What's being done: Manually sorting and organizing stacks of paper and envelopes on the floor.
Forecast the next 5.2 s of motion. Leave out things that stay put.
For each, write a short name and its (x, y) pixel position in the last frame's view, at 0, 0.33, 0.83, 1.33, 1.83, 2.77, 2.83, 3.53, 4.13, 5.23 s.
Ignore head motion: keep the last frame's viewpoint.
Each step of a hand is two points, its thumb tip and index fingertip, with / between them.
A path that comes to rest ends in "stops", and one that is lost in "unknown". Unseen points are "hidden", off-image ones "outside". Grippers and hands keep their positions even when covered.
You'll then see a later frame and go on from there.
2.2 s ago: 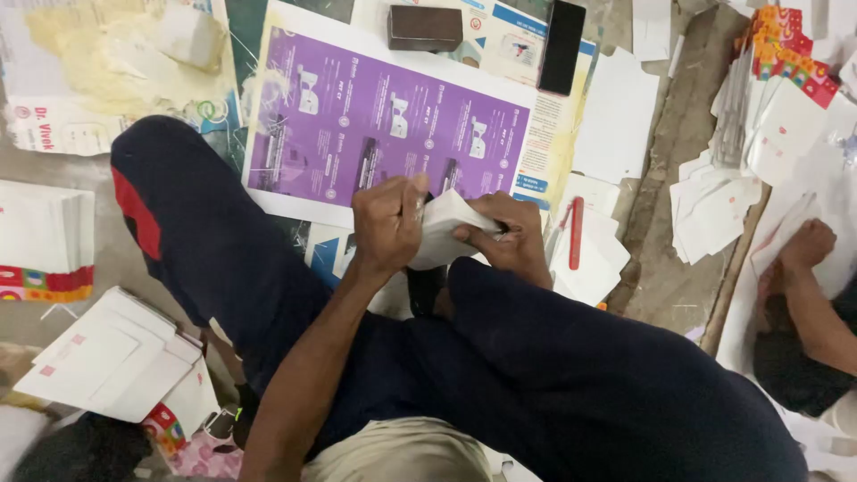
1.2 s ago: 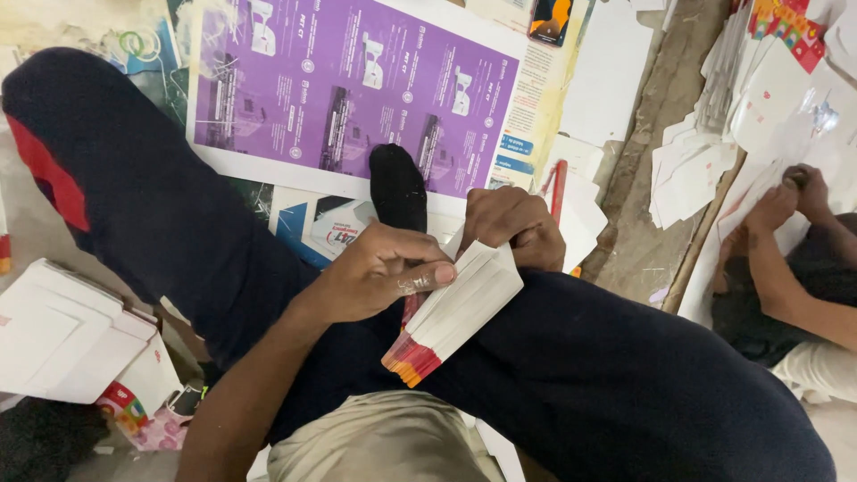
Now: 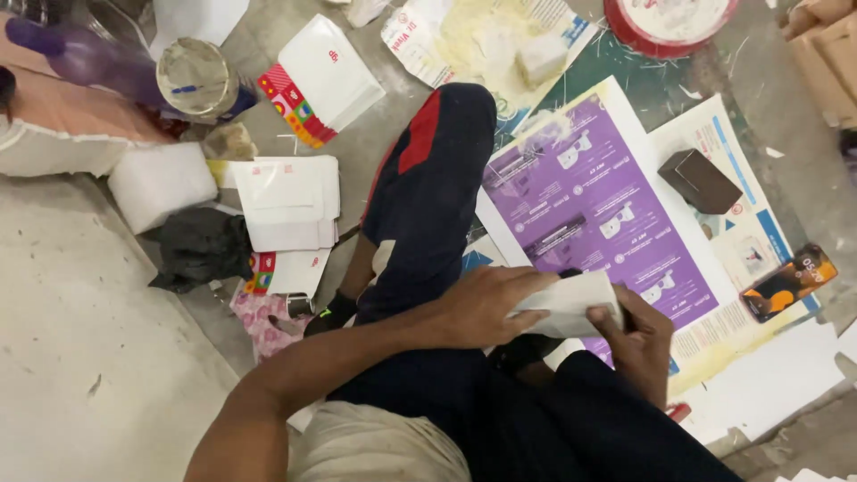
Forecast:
stack of white envelopes with red-orange flaps: (569, 305) (327, 127) (332, 65) hidden hidden hidden hidden hidden hidden (281, 80)
stack of white envelopes with red stamps: outside outside outside outside outside outside outside (645, 282) (621, 251) (698, 267)
thin bunch of white envelopes: hidden hidden hidden hidden hidden hidden hidden outside (647, 449) hidden
left hand: (543, 327)/(557, 279) (317, 141)/(292, 110) (434, 109)/(409, 88) (559, 205)/(544, 190) (548, 264)/(518, 254) (569, 292)/(555, 274) (568, 293)/(555, 275) (582, 272)/(592, 215) (566, 235)/(589, 199) (594, 245)/(579, 224)
right hand: (592, 310)/(597, 287) (587, 277)/(591, 254) (596, 312)/(606, 292) (681, 459)/(697, 463) (602, 471)/outside outside outside (597, 293)/(633, 289) (625, 461)/(632, 479) (615, 283)/(621, 293)

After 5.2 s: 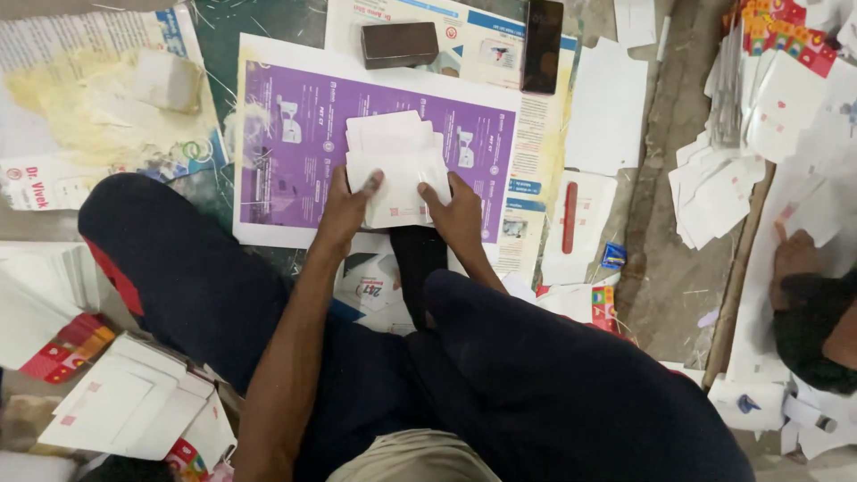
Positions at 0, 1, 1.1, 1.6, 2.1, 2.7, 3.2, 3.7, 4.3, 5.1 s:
stack of white envelopes with red stamps: (395, 170) (428, 170) (426, 184) (434, 188) (412, 148) (413, 165) (408, 171) (411, 168) (420, 225) (386, 215)
left hand: (380, 174)/(363, 164) (398, 192)/(388, 145) (393, 186)/(398, 165) (415, 189)/(413, 167) (380, 163)/(369, 149) (375, 169)/(374, 130) (377, 165)/(352, 134) (365, 173)/(363, 158) (428, 255)/(421, 234) (413, 77)/(413, 116)
right hand: (422, 186)/(436, 184) (432, 186)/(445, 158) (430, 194)/(450, 168) (424, 188)/(438, 177) (455, 164)/(468, 133) (405, 181)/(423, 154) (418, 196)/(422, 154) (432, 175)/(437, 152) (443, 224)/(427, 195) (387, 211)/(384, 193)

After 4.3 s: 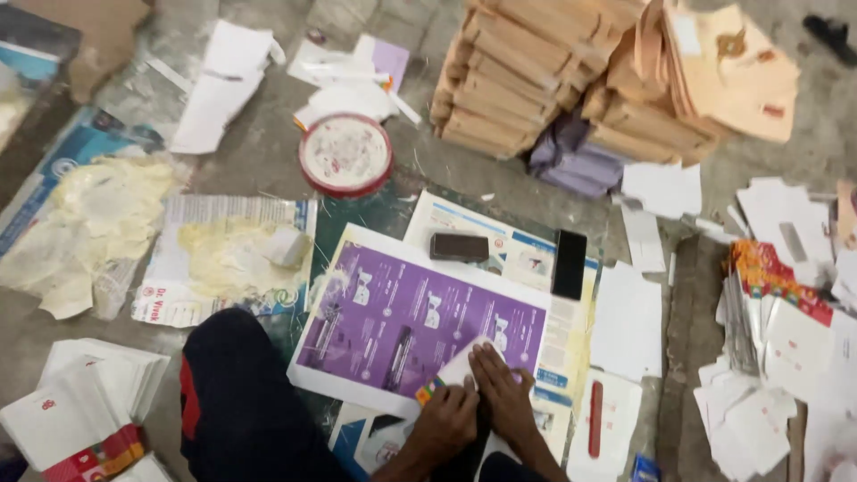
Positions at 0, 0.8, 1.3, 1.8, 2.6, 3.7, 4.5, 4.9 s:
stack of white envelopes with red stamps: (462, 375) (432, 362) (444, 318) (443, 335) (441, 344) (457, 352) (425, 373) (449, 370)
dark brown rectangular block: (459, 248) (459, 248) (459, 248) (459, 248) (447, 232) (450, 273) (448, 243) (448, 243)
left hand: (467, 404)/(463, 383) (473, 263)/(469, 288) (422, 302)/(418, 302) (434, 354)/(416, 353) (454, 249)/(443, 221) (463, 285)/(442, 258) (417, 364)/(400, 352) (444, 369)/(431, 360)
right hand: (480, 376)/(470, 349) (434, 358)/(432, 342) (431, 347)/(438, 303) (425, 360)/(476, 295) (400, 379)/(402, 343) (405, 392)/(398, 368) (434, 390)/(441, 312) (443, 382)/(500, 322)

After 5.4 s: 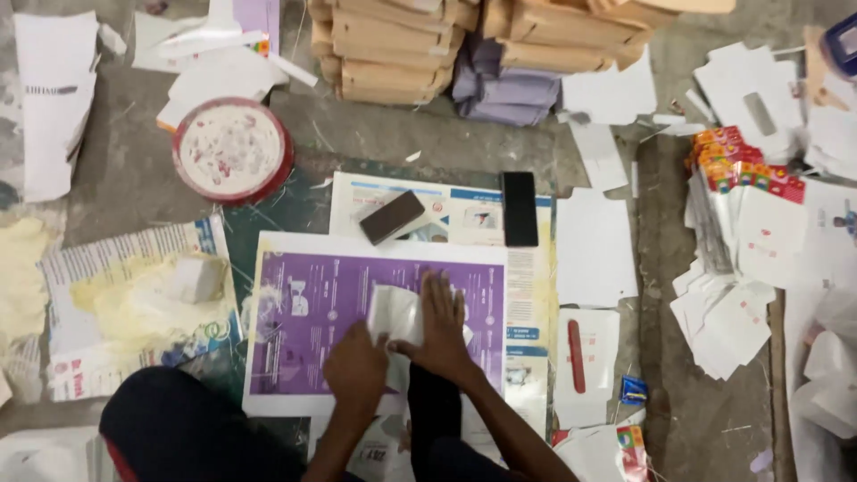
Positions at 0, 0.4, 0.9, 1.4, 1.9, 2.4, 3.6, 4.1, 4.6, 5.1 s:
stack of white envelopes with red stamps: (398, 328) (399, 326) (394, 308) (354, 323) (336, 324) (318, 325) (366, 334) (360, 333) (341, 342) (337, 332)
white glue sponge: (195, 280) (195, 280) (195, 280) (195, 280) (195, 280) (195, 280) (130, 300) (208, 327) (301, 325) (328, 323)
left hand: (384, 338)/(364, 330) (363, 327)/(339, 337) (370, 323)/(354, 339) (325, 332)/(324, 355) (313, 338)/(314, 355) (360, 342)/(357, 348) (149, 295)/(114, 291) (176, 330)/(184, 312) (307, 343)/(310, 313) (356, 339)/(353, 302)
right hand: (388, 345)/(429, 278) (356, 342)/(349, 300) (376, 335)/(383, 303) (359, 344)/(359, 313) (343, 345)/(340, 317) (359, 337)/(355, 290) (312, 349)/(304, 313) (329, 349)/(325, 316) (347, 354)/(364, 293) (365, 354)/(389, 279)

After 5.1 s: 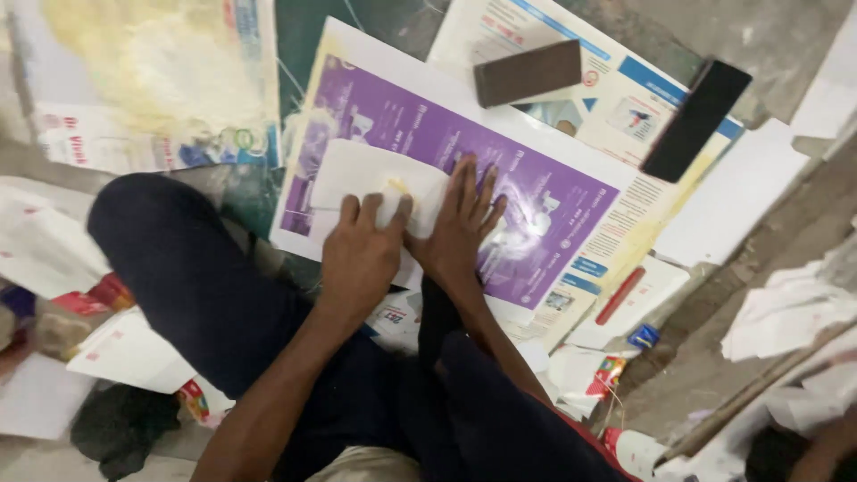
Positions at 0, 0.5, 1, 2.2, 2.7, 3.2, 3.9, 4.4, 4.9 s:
stack of white envelopes with red stamps: (382, 194) (401, 174) (423, 197) (434, 191) (472, 197) (459, 192) (443, 213) (460, 186) (477, 167)
fanned batch of white envelopes: hidden hidden hidden hidden hidden hidden (517, 196) (593, 284) (595, 278)
white glue sponge: (384, 198) (408, 174) (376, 162) (355, 150) (465, 134) (405, 145) outside stops
left hand: (409, 229)/(424, 184) (414, 209)/(427, 169) (382, 190)/(385, 158) (353, 168)/(376, 138) (474, 172)/(500, 147) (414, 164)/(414, 142) (412, 223)/(404, 199) (420, 233)/(439, 213) (464, 241)/(472, 215)
right hand: (403, 231)/(469, 160) (414, 211)/(497, 151) (427, 228)/(518, 165) (435, 223)/(537, 159) (449, 212)/(549, 167) (446, 217)/(554, 158) (535, 222)/(560, 210) (553, 279)/(590, 270) (503, 163)/(527, 88)

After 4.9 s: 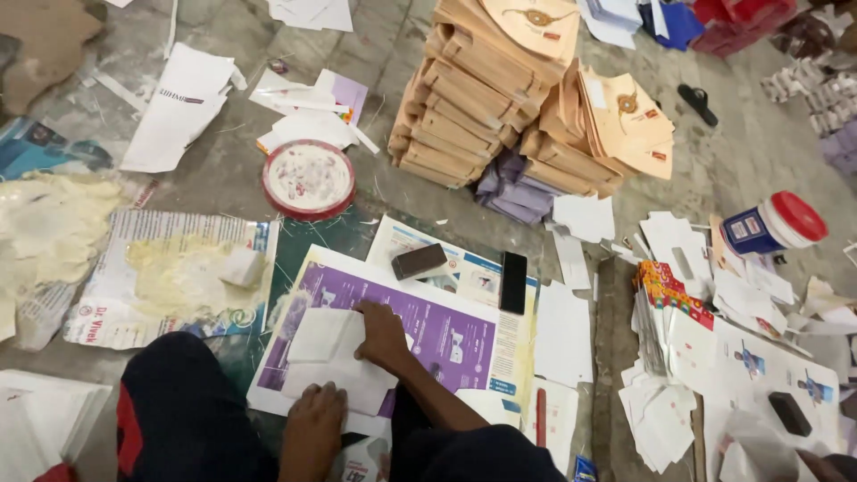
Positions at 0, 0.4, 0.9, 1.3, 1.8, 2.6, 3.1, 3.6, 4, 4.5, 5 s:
stack of white envelopes with red stamps: (337, 355) (327, 357) (355, 363) (372, 361) (363, 381) (363, 359) (374, 366) (376, 369) (379, 364) stops
left hand: (340, 411)/(341, 389) (333, 409)/(331, 392) (339, 381)/(339, 379) (350, 387)/(348, 397) (318, 407)/(312, 418) (339, 340)/(334, 339) (375, 382)/(371, 383) (345, 360)/(337, 355) (344, 365)/(339, 356) (350, 362)/(340, 357) (356, 359)/(349, 349)
right hand: (354, 350)/(355, 305) (348, 358)/(363, 327) (375, 373)/(377, 348) (392, 364)/(389, 343) (406, 367)/(392, 345) (396, 376)/(389, 357) (405, 361)/(408, 360) (399, 367)/(414, 358) stops

